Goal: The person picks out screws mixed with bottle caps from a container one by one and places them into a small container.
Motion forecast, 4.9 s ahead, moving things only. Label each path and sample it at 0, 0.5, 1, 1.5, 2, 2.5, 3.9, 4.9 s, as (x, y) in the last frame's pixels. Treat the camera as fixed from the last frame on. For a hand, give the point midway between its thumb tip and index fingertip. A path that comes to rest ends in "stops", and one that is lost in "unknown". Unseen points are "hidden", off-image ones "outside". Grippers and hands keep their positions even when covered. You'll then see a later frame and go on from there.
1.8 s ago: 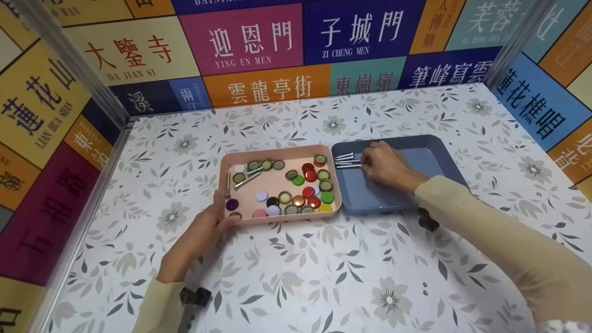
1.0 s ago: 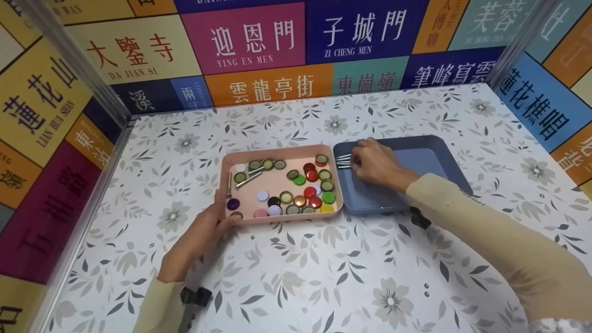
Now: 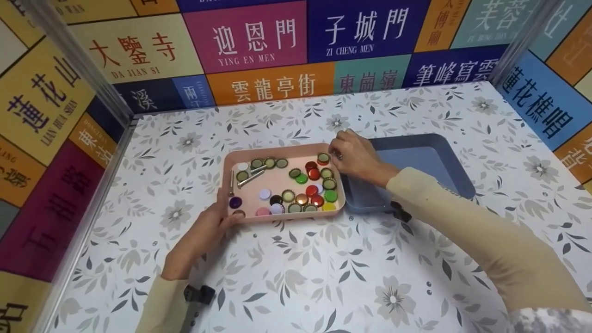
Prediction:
right hand: (338, 150) (322, 158) (310, 160) (301, 159) (291, 161) (283, 158) (273, 162) (275, 160)

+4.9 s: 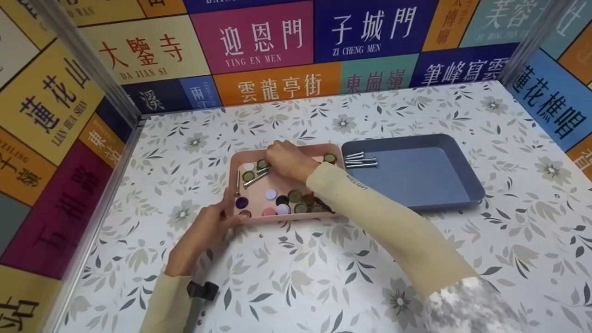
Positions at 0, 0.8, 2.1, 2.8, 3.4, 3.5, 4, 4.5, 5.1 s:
long silver screw: (263, 171) (262, 172) (263, 168) (275, 167) (295, 163) (300, 162) (315, 163) (329, 166) (346, 165)
right hand: (282, 161) (275, 160) (278, 163) (291, 163) (307, 157) (311, 156) (327, 157) (340, 159) (356, 157)

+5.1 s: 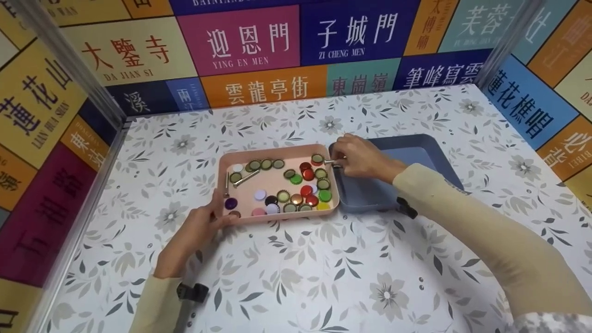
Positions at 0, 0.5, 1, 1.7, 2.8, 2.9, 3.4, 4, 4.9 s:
long silver screw: (333, 163) (342, 162) (342, 167) (342, 171) (348, 164) stops
right hand: (343, 157) (353, 159) (351, 165) (349, 167) (340, 154) (337, 152) (314, 158) (289, 163) (269, 167)

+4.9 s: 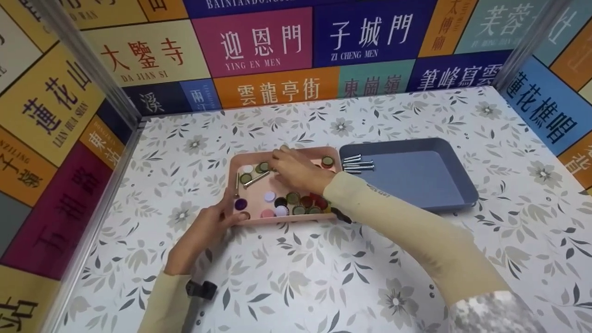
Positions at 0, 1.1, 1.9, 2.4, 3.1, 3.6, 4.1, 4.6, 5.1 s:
long silver screw: (256, 179) (254, 181) (253, 183) (256, 183) (267, 180) (280, 173) (301, 165) (315, 158) (324, 153)
right hand: (279, 169) (270, 168) (269, 171) (269, 173) (282, 166) (296, 162) (318, 155) (330, 151) (340, 146)

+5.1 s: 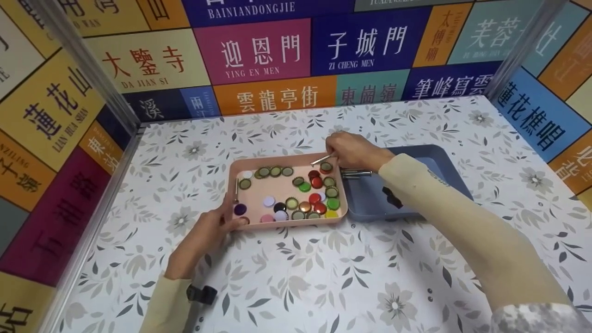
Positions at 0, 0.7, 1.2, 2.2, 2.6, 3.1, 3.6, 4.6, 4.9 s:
long silver screw: (323, 159) (340, 158) (354, 162) (358, 179) stops
right hand: (338, 152) (356, 153) (369, 157) (375, 172) (373, 175) (372, 176) (366, 170) (325, 167) (314, 167)

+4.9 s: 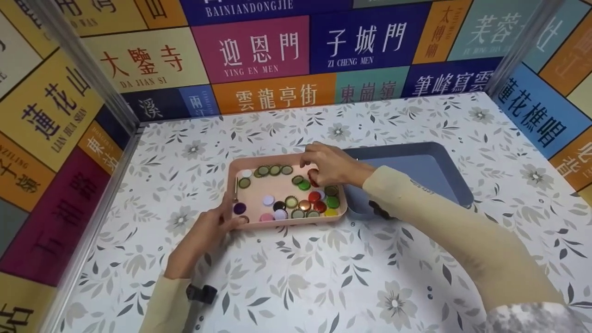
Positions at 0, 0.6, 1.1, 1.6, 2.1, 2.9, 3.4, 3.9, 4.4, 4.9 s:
right hand: (313, 166) (292, 173) (282, 178) (269, 178) (262, 169) (249, 171) (241, 176) stops

